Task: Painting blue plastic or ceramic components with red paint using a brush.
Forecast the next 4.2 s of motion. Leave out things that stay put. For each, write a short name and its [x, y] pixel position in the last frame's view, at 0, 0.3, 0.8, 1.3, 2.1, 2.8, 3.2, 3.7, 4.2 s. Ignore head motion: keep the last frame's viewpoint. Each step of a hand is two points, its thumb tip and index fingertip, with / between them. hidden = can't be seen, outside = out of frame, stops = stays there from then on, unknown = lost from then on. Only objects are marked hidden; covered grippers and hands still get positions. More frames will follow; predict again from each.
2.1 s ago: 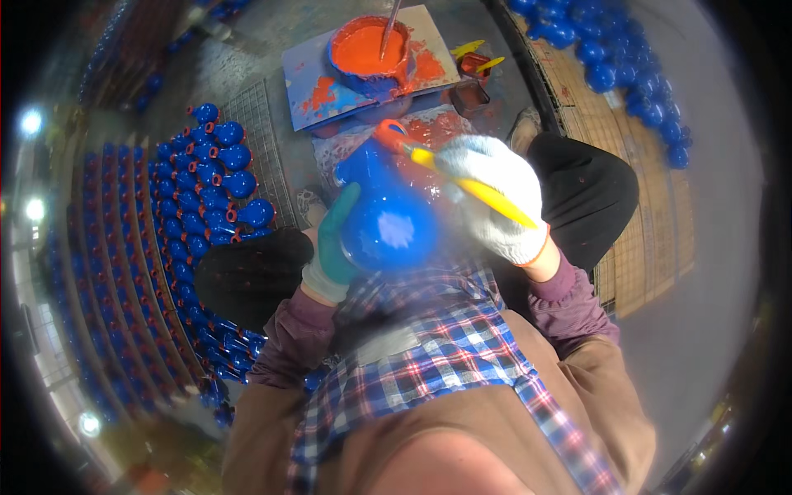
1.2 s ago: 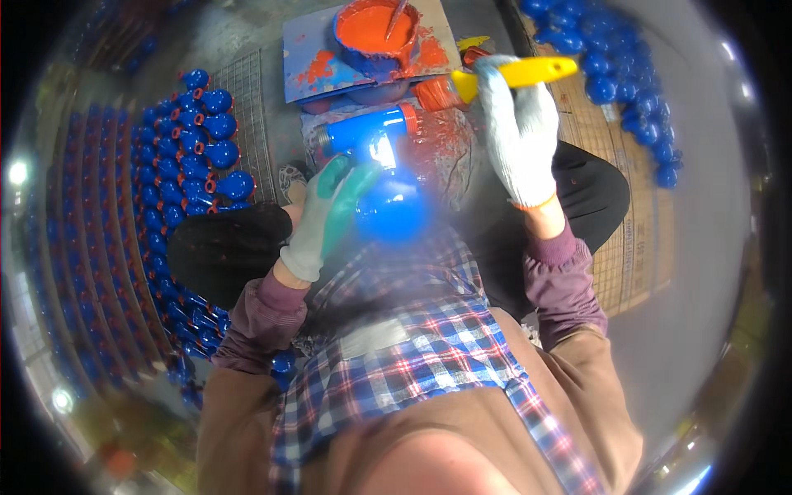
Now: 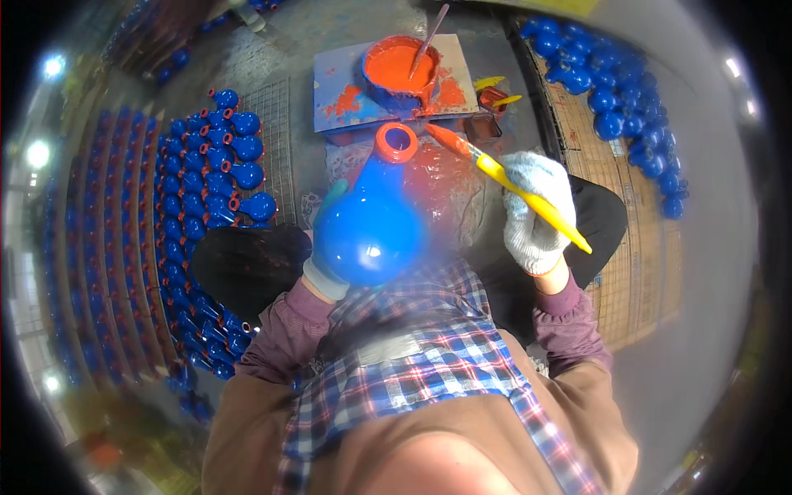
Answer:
yellow-handled paintbrush: [505, 181] [526, 150] [527, 131] [500, 117] [433, 74] [474, 93] [434, 94] [496, 123] [496, 140]
blue bulb-shaped pipe fitting: [371, 220] [351, 186] [357, 166] [342, 139] [311, 142] [388, 189] [399, 203] [390, 197] [358, 149]
left hand: [328, 184]/[387, 193] [236, 203]/[314, 184] [312, 148]/[365, 138] [299, 130]/[357, 119] [273, 132]/[313, 129] [378, 213]/[405, 206] [387, 233]/[418, 227] [382, 206]/[392, 169] [361, 188]/[368, 169]
right hand: [501, 191]/[503, 174] [529, 160]/[537, 143] [536, 137]/[535, 122] [510, 116]/[503, 107] [422, 81]/[437, 81] [488, 79]/[477, 93] [431, 77]/[429, 85] [493, 128]/[479, 111] [485, 145]/[474, 122]

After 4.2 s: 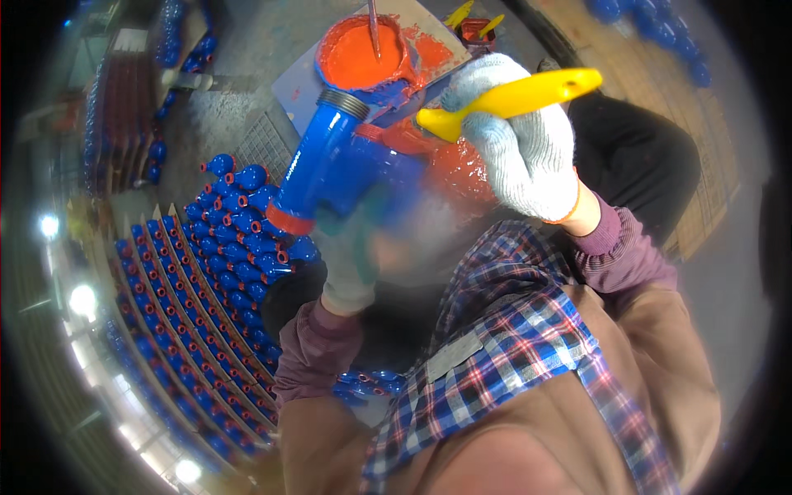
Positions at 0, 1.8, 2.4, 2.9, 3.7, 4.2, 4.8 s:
yellow-handled paintbrush: [489, 106] [462, 94] [525, 127] [457, 135] [526, 98] [509, 71] [540, 135]
blue bulb-shaped pipe fitting: [353, 167] [409, 188] [385, 167] [393, 178] [397, 183] [415, 193] [418, 190]
left hand: [377, 204]/[373, 182] [393, 211]/[394, 165] [409, 188]/[361, 153] [381, 162]/[406, 142] [373, 208]/[375, 168] [425, 215]/[389, 166] [427, 212]/[393, 165]
right hand: [479, 119]/[451, 97] [443, 85]/[448, 80] [519, 133]/[514, 112] [462, 149]/[457, 128] [529, 109]/[527, 81] [506, 76]/[493, 57] [511, 148]/[513, 128]

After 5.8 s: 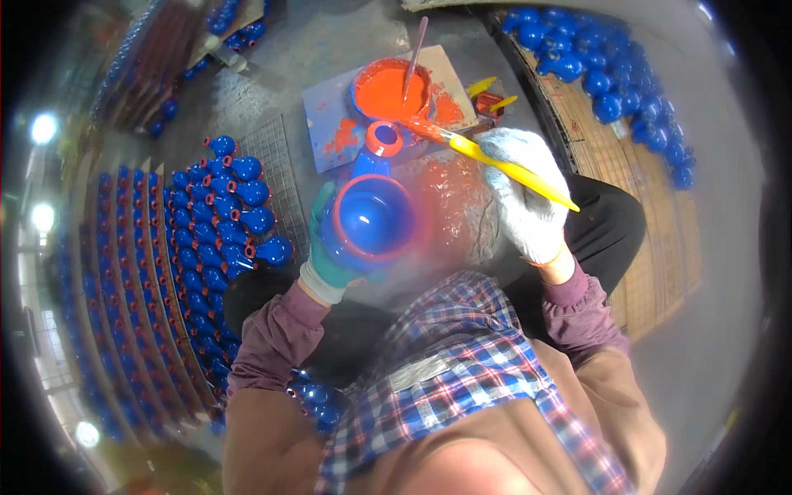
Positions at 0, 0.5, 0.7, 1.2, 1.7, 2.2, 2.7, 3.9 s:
yellow-handled paintbrush: [490, 160] [472, 141] [463, 116] [470, 124] [473, 64] [480, 67] [625, 70] [616, 100]
blue bulb-shaped pipe fitting: [371, 208] [348, 189] [309, 182] [265, 181] [258, 140] [239, 144] [255, 136] [255, 136]
left hand: [327, 188]/[382, 189] [299, 175]/[365, 164] [260, 167]/[327, 144] [257, 168]/[278, 166] [266, 132]/[252, 149] [258, 145]/[243, 148] [269, 189]/[255, 184] [470, 241]/[393, 136]
right hand: [484, 178]/[487, 148] [476, 152]/[470, 130] [474, 128]/[466, 107] [475, 134]/[454, 120] [470, 81]/[489, 82] [479, 93]/[462, 67] [610, 75]/[610, 62] [562, 138]/[598, 118]

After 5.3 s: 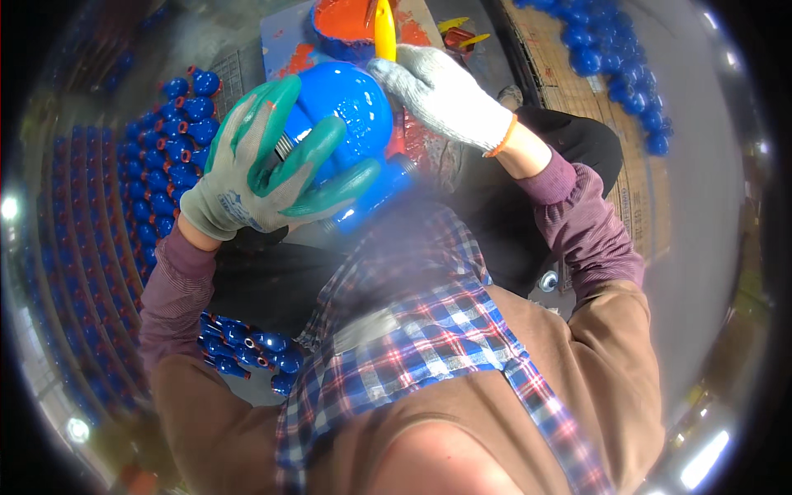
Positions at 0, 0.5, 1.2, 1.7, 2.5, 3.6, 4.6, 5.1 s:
yellow-handled paintbrush: [386, 56] [487, 80] [495, 111] [476, 135] [462, 135] [482, 122] [512, 79] [476, 52]
blue bulb-shaped pipe fitting: [344, 136] [335, 127] [333, 129] [336, 150] [352, 189] [357, 186] [299, 181] [270, 113]
left hand: [320, 169]/[366, 169] [314, 154]/[358, 147] [321, 152]/[328, 106] [354, 181]/[309, 142] [323, 169]/[385, 152] [308, 163]/[354, 152] [254, 162]/[327, 108] [208, 130]/[272, 88]
right hand: [374, 74]/[377, 69] [467, 97]/[456, 71] [472, 124]/[461, 106] [468, 144]/[470, 116] [465, 144]/[447, 125] [473, 134]/[474, 108] [533, 84]/[524, 68] [491, 50]/[479, 43]

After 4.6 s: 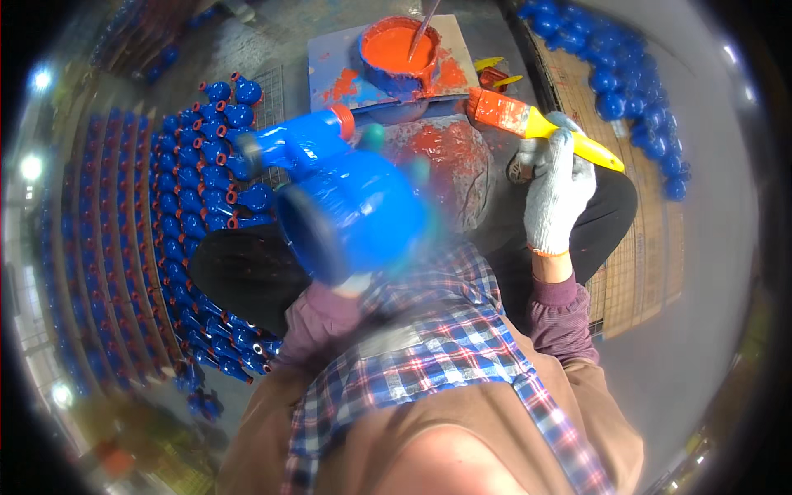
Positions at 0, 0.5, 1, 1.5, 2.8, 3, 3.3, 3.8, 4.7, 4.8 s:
yellow-handled paintbrush: [542, 127] [512, 99] [502, 75] [472, 83] [444, 89] [477, 105] [505, 133] [488, 158] [512, 176] [521, 137]
blue bulb-shaped pipe fitting: [344, 198] [321, 132] [313, 131] [324, 148] [399, 207] [392, 210] [383, 210] [352, 146] [355, 142] [346, 136]
left hand: [305, 174]/[378, 136] [262, 136]/[326, 109] [266, 120]/[338, 111] [275, 129]/[329, 129] [385, 233]/[418, 227] [384, 226]/[404, 201] [379, 202]/[366, 154] [359, 181]/[363, 147] [321, 121]/[371, 129] [330, 134]/[345, 122]
right hand: [560, 133]/[553, 118] [525, 99]/[515, 91] [500, 73]/[502, 66] [461, 85]/[475, 87] [441, 76]/[439, 76] [475, 100]/[468, 92] [487, 137]/[481, 116] [471, 166]/[472, 142] [508, 185]/[510, 160] [520, 139]/[512, 123]

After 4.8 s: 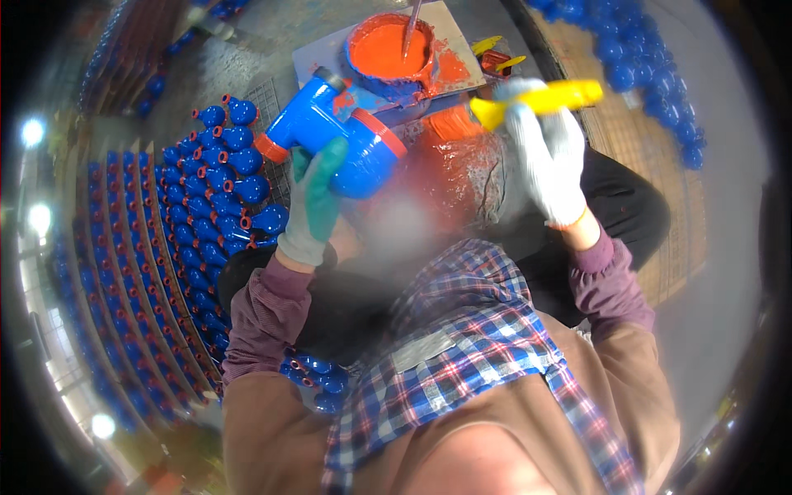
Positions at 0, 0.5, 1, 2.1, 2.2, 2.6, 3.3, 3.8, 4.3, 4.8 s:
yellow-handled paintbrush: [514, 108] [435, 112] [486, 109] [471, 156] [470, 156] [510, 149] [546, 106] [487, 109] [519, 177] [455, 160]
blue bulb-shaped pipe fitting: [337, 140] [398, 183] [392, 174] [378, 179] [370, 181] [331, 216] [399, 178] [411, 191] [398, 177] [387, 179]
left hand: [320, 143]/[333, 125] [363, 205]/[380, 154] [371, 194]/[369, 140] [346, 163]/[406, 167] [341, 168]/[401, 172] [327, 187]/[393, 225] [395, 216]/[381, 150] [386, 214]/[396, 165] [406, 209]/[379, 154] [367, 172]/[400, 158]
right hand: [513, 111]/[501, 94] [421, 97]/[434, 110] [477, 123]/[472, 104] [474, 174]/[471, 148] [478, 178]/[472, 149] [517, 178]/[520, 155] [548, 103]/[546, 89] [481, 130]/[478, 108] [495, 171]/[508, 160] [457, 174]/[445, 151]

